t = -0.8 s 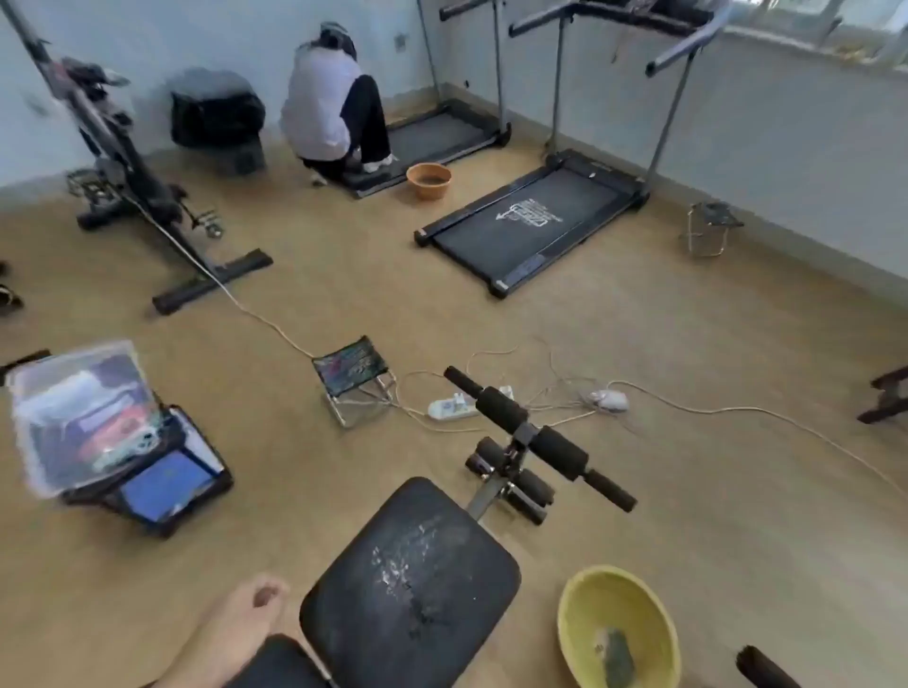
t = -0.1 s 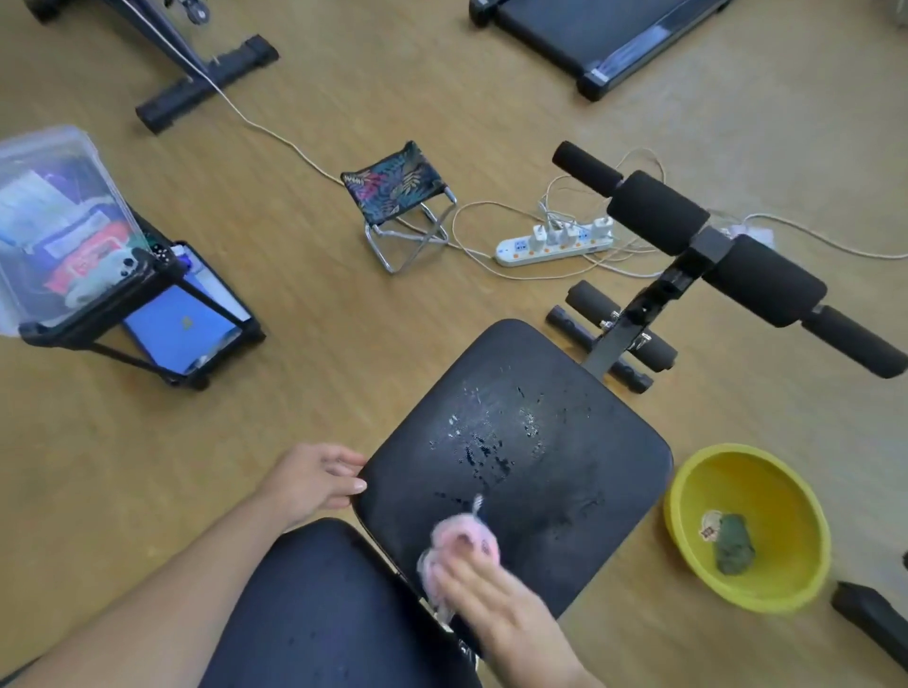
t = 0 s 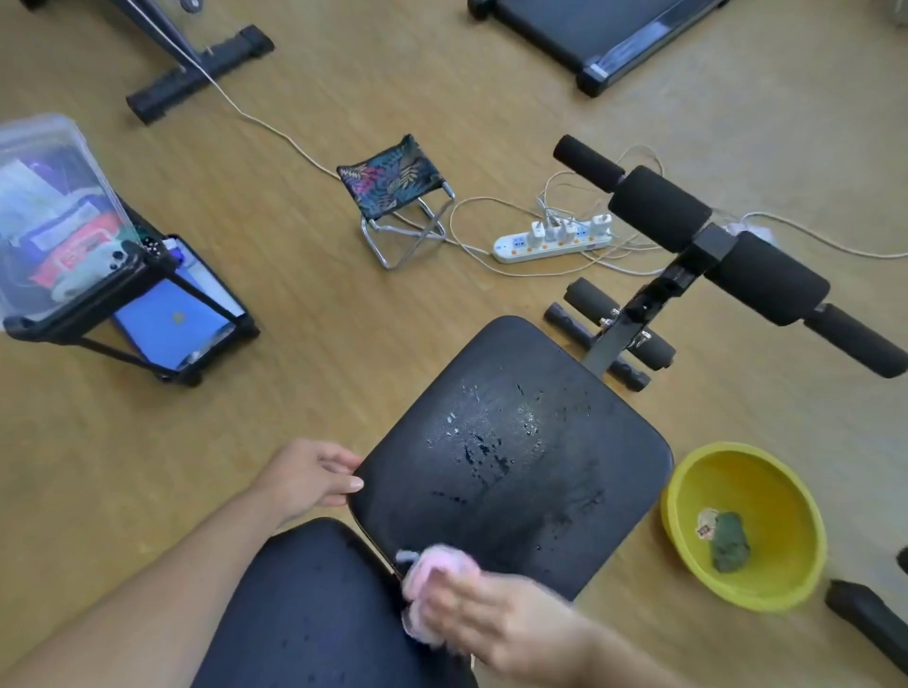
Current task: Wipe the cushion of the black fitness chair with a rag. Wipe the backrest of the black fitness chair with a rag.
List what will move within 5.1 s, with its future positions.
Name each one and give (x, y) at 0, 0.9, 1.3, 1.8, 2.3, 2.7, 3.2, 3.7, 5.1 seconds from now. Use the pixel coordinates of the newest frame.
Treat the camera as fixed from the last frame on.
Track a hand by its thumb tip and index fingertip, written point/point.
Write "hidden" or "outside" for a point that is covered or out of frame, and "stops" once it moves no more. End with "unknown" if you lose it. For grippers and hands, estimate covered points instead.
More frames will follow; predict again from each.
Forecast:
pink rag: (433, 584) (371, 513) (399, 409) (372, 463) (456, 570) (592, 476) (518, 560) (507, 590) outside
left hand: (356, 489)/(360, 468) (339, 486)/(357, 476) (346, 488)/(354, 479) (338, 487)/(340, 490) (358, 485)/(356, 472) (360, 485)/(355, 471) (356, 486)/(350, 472) (349, 489)/(346, 475) outside
right hand: (432, 589)/(411, 570) (453, 476)/(441, 474) (410, 466)/(390, 462) (362, 508)/(349, 499) (469, 594)/(488, 637) (553, 516)/(554, 513) (527, 574)/(532, 577) (523, 636)/(528, 653) outside

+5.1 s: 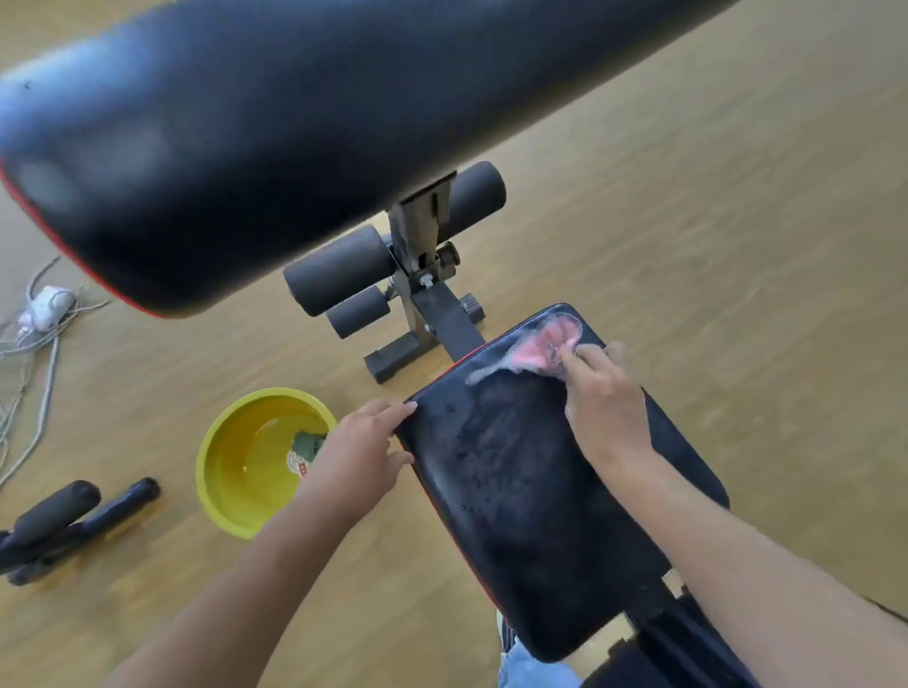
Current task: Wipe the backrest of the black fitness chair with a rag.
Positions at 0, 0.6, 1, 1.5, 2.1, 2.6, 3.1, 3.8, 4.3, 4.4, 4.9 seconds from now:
pink rag: (539, 349) (420, 416) (433, 369) (623, 363) (539, 445) (538, 559) (556, 643) (616, 559) (555, 418) (610, 434) (538, 614)
right hand: (591, 374)/(573, 368) (454, 418)/(442, 428) (466, 379)/(454, 378) (633, 367)/(633, 360) (555, 479)/(539, 473) (557, 575)/(556, 605) (597, 658)/(583, 655) (663, 626)/(649, 564) (603, 397)/(600, 397) (662, 418)/(659, 417) (539, 563)/(547, 569)

